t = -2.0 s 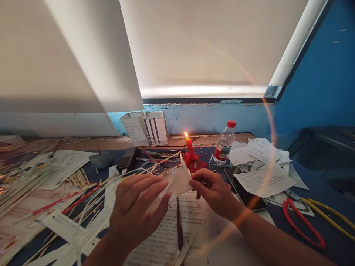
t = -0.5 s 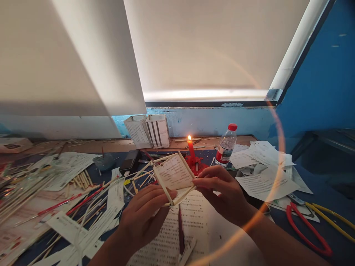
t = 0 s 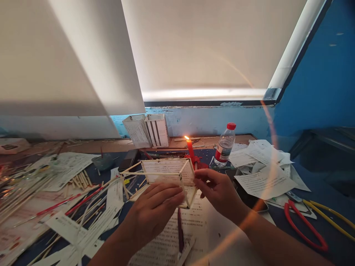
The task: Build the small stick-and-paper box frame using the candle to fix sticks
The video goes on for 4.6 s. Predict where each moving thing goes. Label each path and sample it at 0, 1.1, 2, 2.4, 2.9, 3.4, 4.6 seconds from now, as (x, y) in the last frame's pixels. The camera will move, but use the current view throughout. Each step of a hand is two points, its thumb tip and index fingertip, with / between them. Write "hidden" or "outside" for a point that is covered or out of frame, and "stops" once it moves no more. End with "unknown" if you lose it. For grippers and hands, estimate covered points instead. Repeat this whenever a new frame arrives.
stick-and-paper box frame: (164, 180) (155, 179) (157, 191) (159, 193) (159, 193) (157, 190) hidden
dark red craft knife: (180, 231) (180, 231) (211, 199) (204, 221) (216, 181) (205, 177) (196, 186)
narrow paper offcut strip: (186, 251) (186, 251) (179, 255) (177, 256) (178, 253) stops
left hand: (173, 203)/(185, 200) (166, 197)/(180, 188) (182, 209)/(189, 198) outside/(190, 215) outside/(192, 241) (184, 210)/(192, 197) unknown
right hand: (194, 181)/(191, 178) (189, 236)/(174, 245) (214, 203)/(205, 203) (209, 228)/(200, 227) (211, 186)/(209, 179) (200, 174)/(204, 176) (191, 181)/(194, 185)

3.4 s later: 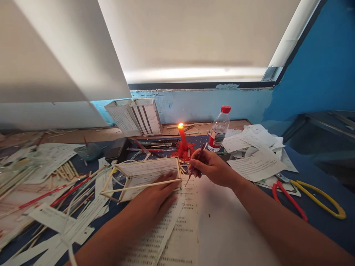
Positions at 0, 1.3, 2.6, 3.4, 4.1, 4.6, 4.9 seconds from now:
dark red craft knife: (195, 164) (186, 173) (189, 167) (186, 173) (185, 176) stops
right hand: (189, 161)/(194, 163) (181, 168)/(185, 172) (183, 166)/(188, 168) (183, 170)/(187, 172) (181, 174)/(185, 176) stops

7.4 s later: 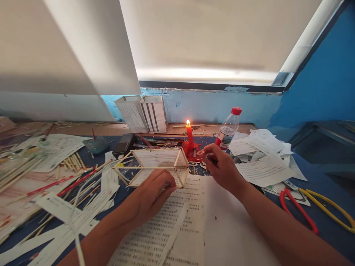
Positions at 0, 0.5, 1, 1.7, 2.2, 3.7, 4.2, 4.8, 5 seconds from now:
stick-and-paper box frame: (155, 167) (154, 172) (156, 173) (155, 175) (154, 177) (159, 167) (160, 166) (157, 167) (157, 167)
dark red craft knife: (211, 157) (200, 169) (207, 164) (203, 162) (203, 162) (211, 170) (207, 184) (205, 189) (205, 190)
left hand: (172, 187)/(173, 191) (175, 191)/(174, 199) (179, 201)/(193, 194) (178, 203)/(191, 200) (180, 202)/(196, 195) (170, 192)/(180, 189) (167, 191)/(174, 189) (168, 191)/(182, 182) (169, 191)/(182, 184)
right hand: (204, 162)/(202, 159) (195, 167)/(196, 173) (200, 156)/(201, 170) (192, 162)/(197, 170) (194, 161)/(198, 168) (197, 167)/(195, 171) (190, 176)/(190, 179) (187, 181)/(187, 182) (186, 181)/(186, 184)

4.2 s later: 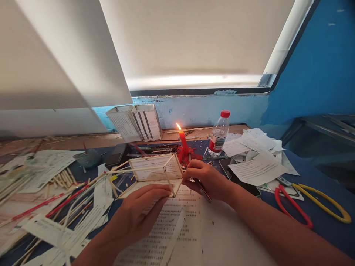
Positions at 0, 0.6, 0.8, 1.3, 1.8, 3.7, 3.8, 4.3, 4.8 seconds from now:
stick-and-paper box frame: (153, 174) (150, 176) (150, 176) (150, 177) (148, 178) (164, 180) (161, 181) (157, 183) (158, 184)
dark red craft knife: (202, 188) (199, 194) (199, 195) (206, 190) (201, 202) (205, 177) (204, 179) (205, 184) (206, 186)
left hand: (162, 200)/(169, 197) (162, 200)/(176, 190) (164, 200)/(176, 191) (165, 199)/(172, 194) (163, 198)/(169, 193) (139, 154)/(138, 149) (138, 157)/(137, 153) (136, 159)/(133, 160) (136, 159)/(132, 157)
right hand: (184, 183)/(185, 185) (181, 188)/(181, 189) (180, 188)/(181, 191) (188, 181)/(186, 185) (181, 187)/(179, 191) (192, 174)/(186, 175) (190, 175)/(184, 176) (189, 178)/(180, 177) (189, 180)/(184, 183)

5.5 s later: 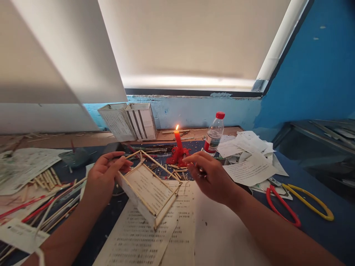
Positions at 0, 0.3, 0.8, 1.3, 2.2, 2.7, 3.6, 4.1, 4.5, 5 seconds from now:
stick-and-paper box frame: (148, 189) (151, 186) (152, 184) (154, 184) (156, 188) (157, 182) (158, 177) (158, 176) (161, 177) (161, 178)
dark red craft knife: (201, 171) (194, 180) (195, 184) (195, 189) (194, 191) (193, 182) (195, 187) (194, 185) (202, 165) (197, 177)
left hand: (129, 158)/(123, 157) (127, 161)/(126, 154) (130, 159)/(128, 158) (133, 158)/(131, 157) (147, 171)/(137, 153) (153, 223)/(158, 170) (152, 202)/(145, 181) (151, 200)/(143, 179) (158, 208)/(158, 187) (153, 196)/(155, 181)
right hand: (192, 169)/(183, 165) (184, 182)/(178, 174) (183, 188)/(182, 189) (178, 192)/(181, 191) (176, 198)/(186, 200) (179, 182)/(191, 190) (179, 190)/(175, 178) (180, 189)/(174, 181) (194, 166)/(186, 164) (202, 153)/(193, 166)

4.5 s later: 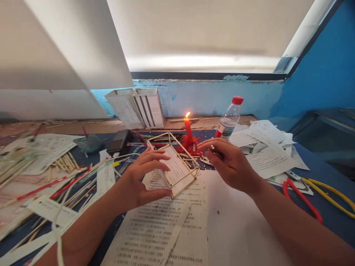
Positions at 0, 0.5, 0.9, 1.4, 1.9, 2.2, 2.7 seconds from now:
dark red craft knife: (217, 153) (211, 166) (206, 162) (211, 173) (217, 170) (223, 168) (232, 138)
narrow paper offcut strip: (176, 232) (176, 232) (176, 232) (176, 232) (181, 230) (194, 183) (216, 136)
left hand: (170, 193)/(169, 173) (165, 182)/(166, 168) (163, 180)/(165, 169) (162, 179)/(163, 170) (160, 176)/(163, 169) (158, 174)/(162, 170) (157, 173)/(161, 170)
right hand: (207, 154)/(199, 151) (219, 140)/(207, 154) (201, 162)/(202, 168) (204, 181)/(202, 183) (192, 216)/(190, 214) (208, 179)/(208, 178) (226, 139)/(223, 142)

